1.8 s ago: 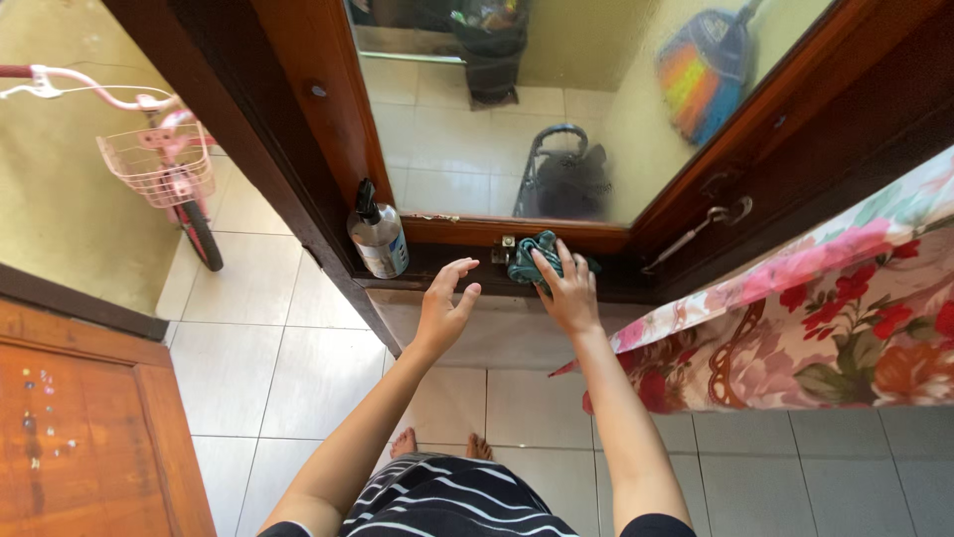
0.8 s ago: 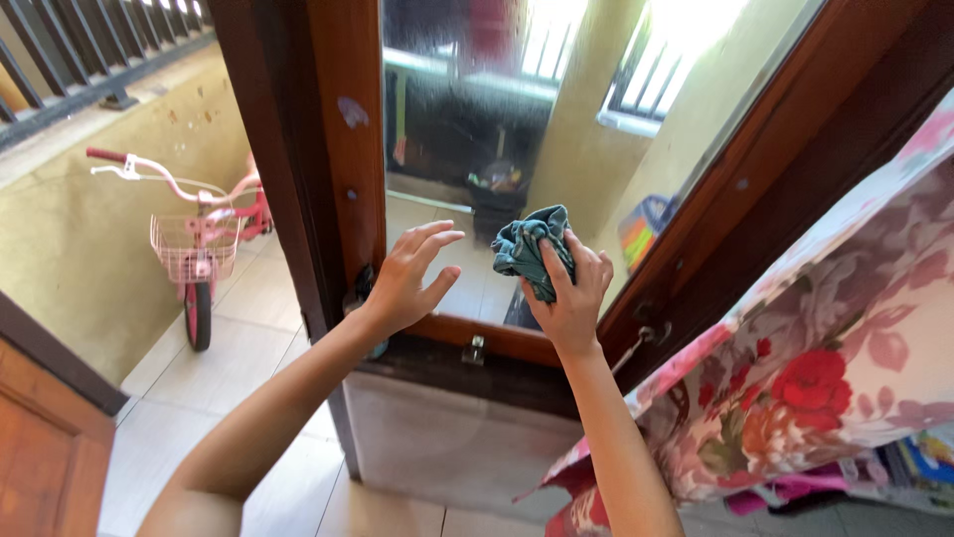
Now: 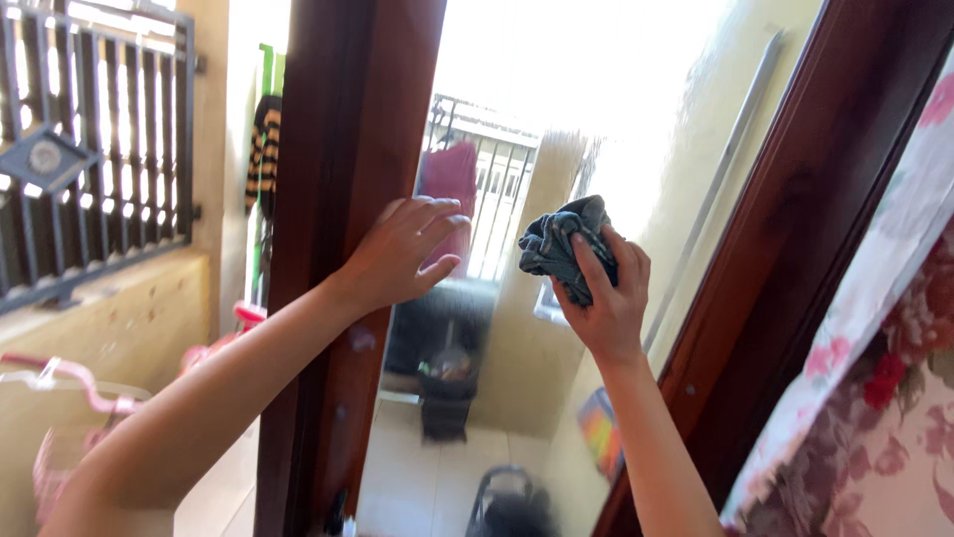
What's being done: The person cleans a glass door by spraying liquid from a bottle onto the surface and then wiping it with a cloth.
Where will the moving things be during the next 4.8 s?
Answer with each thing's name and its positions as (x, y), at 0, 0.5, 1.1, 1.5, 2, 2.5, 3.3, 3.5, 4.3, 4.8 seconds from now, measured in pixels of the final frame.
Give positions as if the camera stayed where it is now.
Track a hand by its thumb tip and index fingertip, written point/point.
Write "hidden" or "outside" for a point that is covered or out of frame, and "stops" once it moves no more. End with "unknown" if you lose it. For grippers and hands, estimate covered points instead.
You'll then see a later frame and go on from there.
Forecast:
dark teal cleaning cloth: (566, 246) (591, 87) outside outside outside outside outside outside outside outside
left hand: (454, 261)/(462, 222) (475, 78)/(476, 15) outside outside outside outside outside outside outside outside
right hand: (556, 273)/(576, 238) (581, 124)/(596, 78) outside outside outside outside outside outside outside outside

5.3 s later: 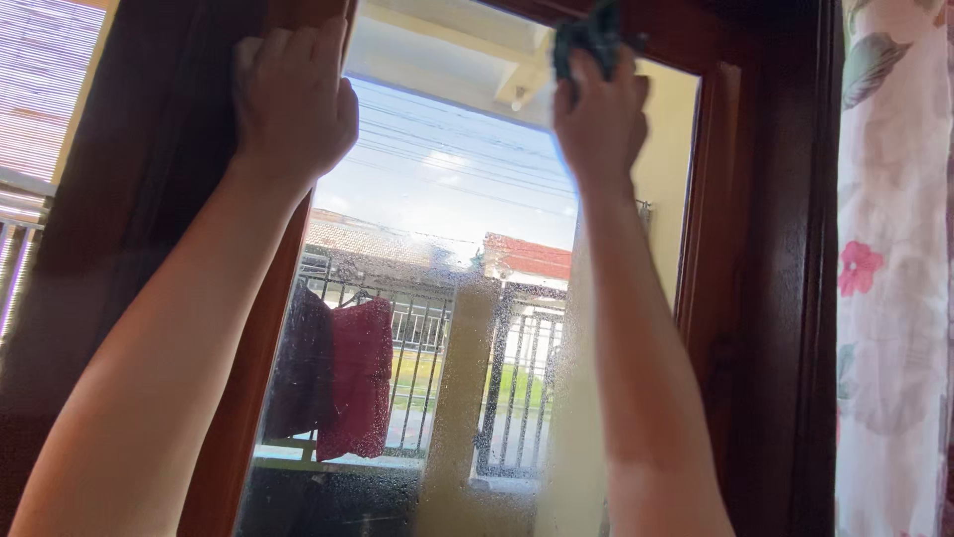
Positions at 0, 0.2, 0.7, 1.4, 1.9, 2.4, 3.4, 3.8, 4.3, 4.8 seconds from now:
dark teal cleaning cloth: (589, 45) (682, 79) (610, 54) (671, 149) (682, 87) (626, 106) (680, 140) (552, 98) (549, 94) (596, 110)
left hand: (332, 83)/(331, 28) (344, 86)/(331, 25) (335, 95)/(324, 44) (344, 88)/(331, 21) (346, 95)/(336, 31) (344, 97)/(337, 37) (347, 96)/(333, 37) (317, 111)/(324, 55) (311, 131)/(313, 77) (310, 135)/(308, 81)
right hand: (567, 91)/(577, 58) (651, 99)/(668, 70) (580, 87)/(594, 55) (641, 181)/(658, 151) (657, 120)/(671, 86) (600, 142)/(617, 116) (646, 171)/(667, 142) (526, 143)/(537, 108) (514, 133)/(530, 99) (567, 146)/(582, 115)

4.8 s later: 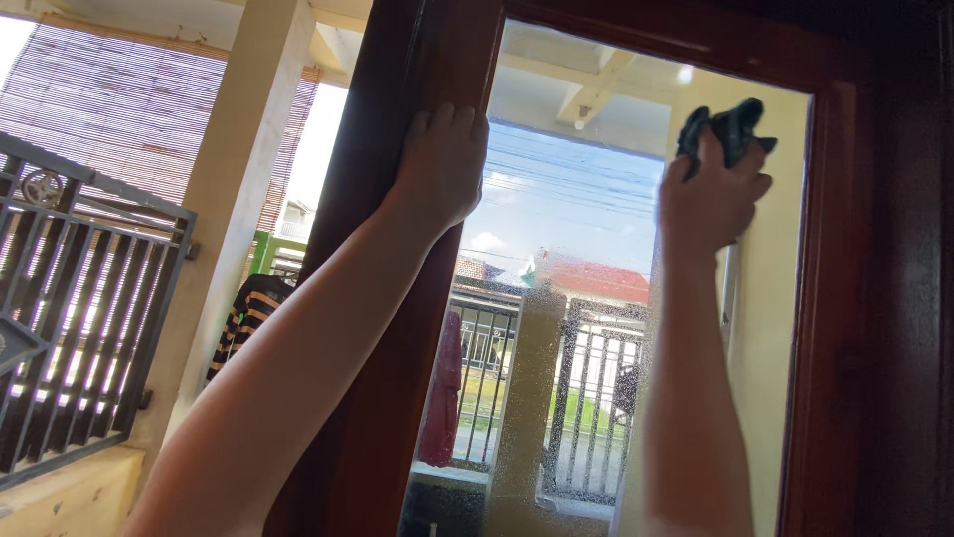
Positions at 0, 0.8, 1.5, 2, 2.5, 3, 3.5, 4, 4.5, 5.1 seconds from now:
dark teal cleaning cloth: (721, 134) (655, 115) (646, 118) (521, 70) (522, 62) (494, 143) (502, 107) (588, 166) (541, 161) (507, 155)
left hand: (470, 164)/(474, 121) (445, 158)/(448, 122) (450, 162)/(444, 132) (450, 170)/(444, 140) (445, 167)/(434, 145) (447, 169)/(431, 156) (446, 168)/(438, 150) (451, 166)/(443, 136) (443, 169)/(432, 150) (444, 169)/(433, 147)
right hand: (690, 167)/(706, 139) (621, 144)/(637, 113) (613, 149)/(629, 118) (499, 108)/(505, 76) (500, 98)/(506, 59) (461, 175)/(473, 139) (473, 151)/(489, 104) (565, 197)/(574, 162) (514, 202)/(521, 164) (489, 195)/(490, 153)

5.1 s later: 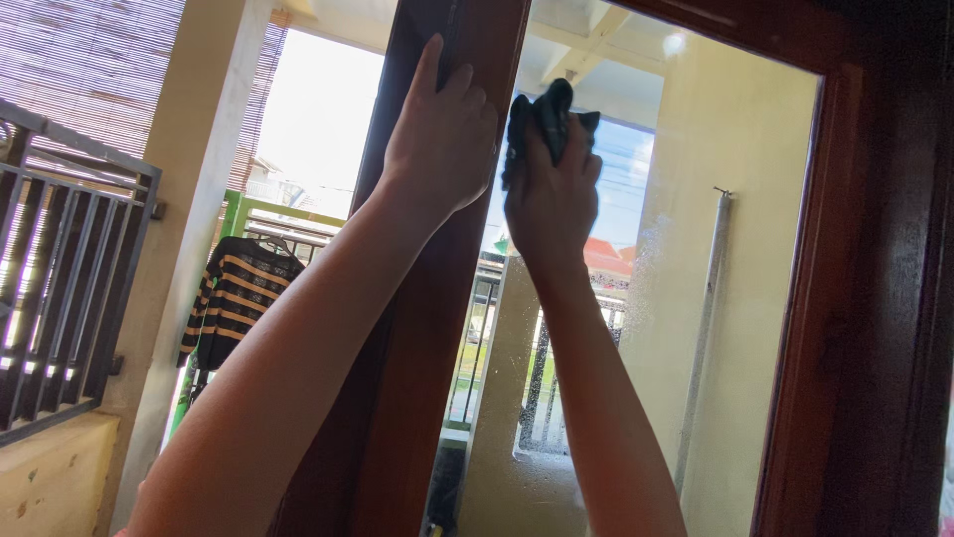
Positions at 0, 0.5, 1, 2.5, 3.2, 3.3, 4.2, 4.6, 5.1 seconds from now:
dark teal cleaning cloth: (547, 125) (622, 141) (697, 170) (794, 194) (809, 179) (815, 178) (797, 230) (718, 234) (785, 252)
left hand: (483, 138)/(471, 113) (494, 148)/(482, 113) (535, 192)/(530, 135) (532, 200)/(510, 136) (532, 199)/(505, 139) (532, 200)/(507, 140) (514, 253)/(503, 199) (519, 253)/(505, 200) (510, 251)/(504, 200)
right hand: (525, 166)/(530, 123) (587, 176)/(602, 131) (662, 201)/(682, 168) (747, 218)/(782, 186) (767, 203)/(793, 172) (773, 203)/(801, 172) (759, 257)/(780, 224) (682, 273)/(698, 242) (740, 276)/(760, 245)

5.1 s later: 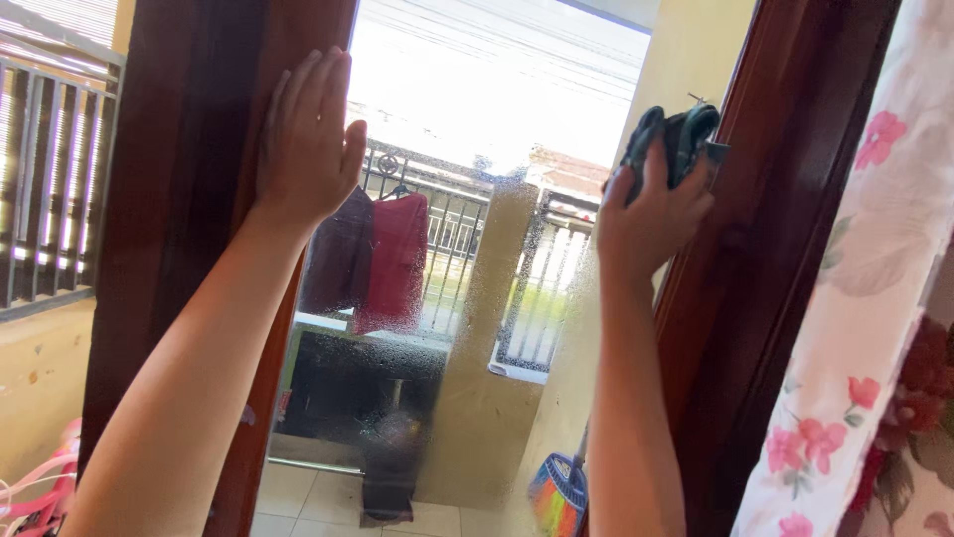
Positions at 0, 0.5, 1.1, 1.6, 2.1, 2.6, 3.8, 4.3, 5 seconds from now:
dark teal cleaning cloth: (672, 145) (664, 158) (614, 135) (505, 78) (572, 110) (575, 120) outside (332, 108) (336, 139)
left hand: (356, 119)/(341, 56) (318, 124)/(339, 57) (309, 125)/(332, 56) (309, 131)/(325, 50) (310, 128)/(332, 51) (303, 152)/(326, 64) (295, 167)/(269, 69) (269, 183)/(248, 109) (253, 173)/(254, 126)
right hand: (625, 171)/(648, 135) (621, 186)/(643, 146) (575, 170)/(592, 131) (469, 126)/(483, 78) (532, 139)/(557, 101) (532, 151)/(553, 105) (345, 51)/outside (315, 167)/(314, 106) (320, 192)/(318, 147)

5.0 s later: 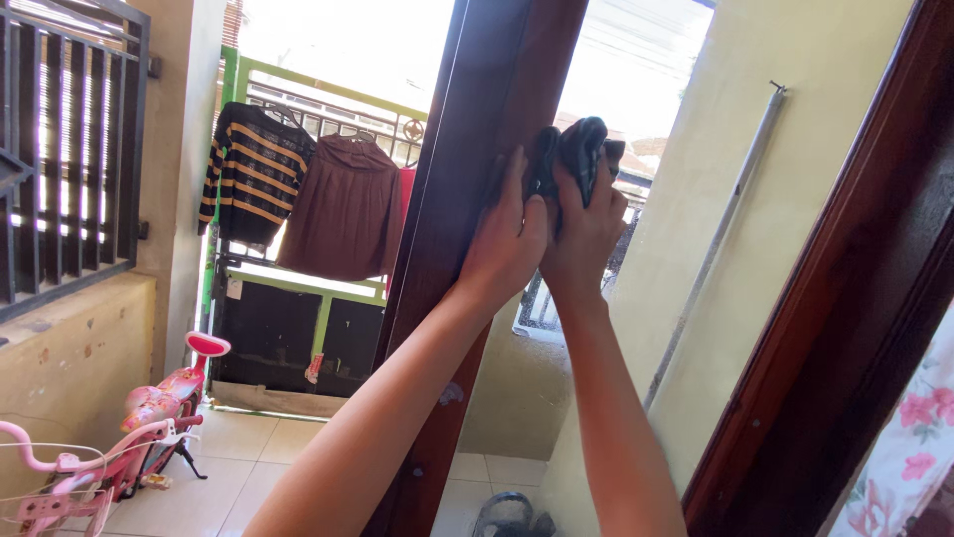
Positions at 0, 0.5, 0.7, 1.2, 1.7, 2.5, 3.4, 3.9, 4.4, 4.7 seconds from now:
dark teal cleaning cloth: (574, 158) (583, 136) (578, 154) (581, 144) (660, 174) (613, 161) (692, 188) (703, 195) (777, 205) (764, 206)
left hand: (535, 198)/(512, 150) (539, 199)/(517, 155) (540, 220)/(528, 166) (525, 231)/(528, 171) (525, 237)/(531, 171) (533, 245)/(537, 172) (545, 242)/(540, 175) (546, 240)/(538, 175) (549, 238)/(537, 177) (554, 236)/(540, 176)
right hand: (550, 204)/(556, 165) (552, 180)/(564, 139) (553, 195)/(558, 160) (546, 183)/(559, 149) (627, 202)/(644, 165) (586, 205)/(606, 159) (642, 225)/(669, 192) (664, 232)/(690, 198) (727, 230)/(759, 199) (718, 239)/(745, 205)

